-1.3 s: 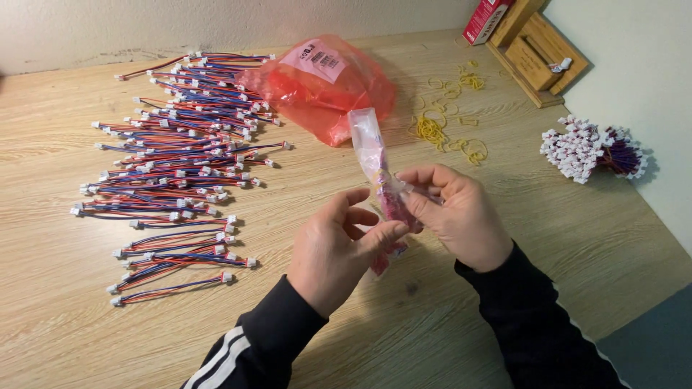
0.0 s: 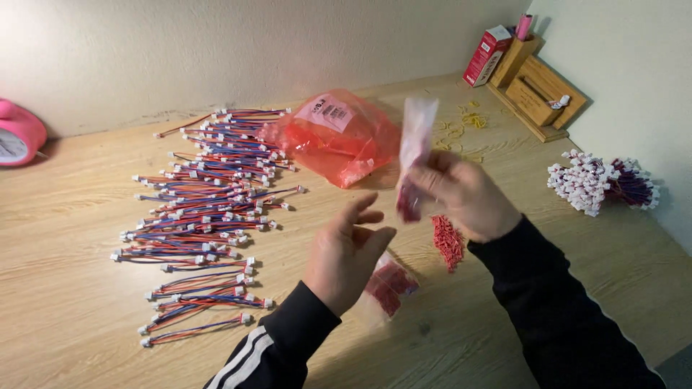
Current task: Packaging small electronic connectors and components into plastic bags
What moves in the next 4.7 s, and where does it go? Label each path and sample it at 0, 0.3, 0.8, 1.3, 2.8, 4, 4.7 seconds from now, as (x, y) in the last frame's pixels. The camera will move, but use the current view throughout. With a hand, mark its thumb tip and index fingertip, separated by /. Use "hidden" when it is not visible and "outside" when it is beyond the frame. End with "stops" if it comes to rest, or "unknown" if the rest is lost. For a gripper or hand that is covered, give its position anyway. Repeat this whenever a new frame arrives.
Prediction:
small clear bag of red components: (414, 160) (406, 116) (401, 97) (419, 129) hidden hidden hidden
red plastic bag with white label: (335, 135) (335, 135) (326, 118) (343, 161) (349, 147) (424, 137) (518, 77)
left hand: (392, 233)/(377, 195) (326, 180)/(312, 153) (358, 187)/(330, 150) (313, 136)/(298, 72) (350, 177)/(344, 169) (369, 100)/(364, 90) (280, 189)/(275, 135)
right hand: (417, 164)/(413, 165) (403, 108)/(397, 115) (397, 88)/(392, 97) (410, 122)/(410, 131) (330, 146)/(330, 143) (433, 141)/(436, 119) (545, 49)/(553, 21)

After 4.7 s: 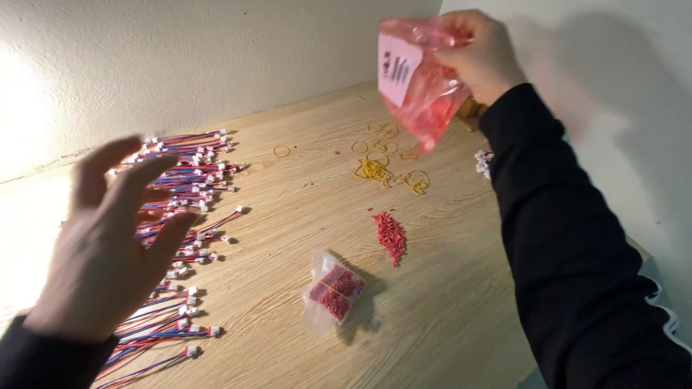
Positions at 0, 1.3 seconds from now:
red plastic bag with white label: (419, 81) (432, 111)
left hand: (191, 218)/(174, 166) outside/(170, 368)
right hand: (436, 55)/(437, 30) (364, 153)/(358, 148)

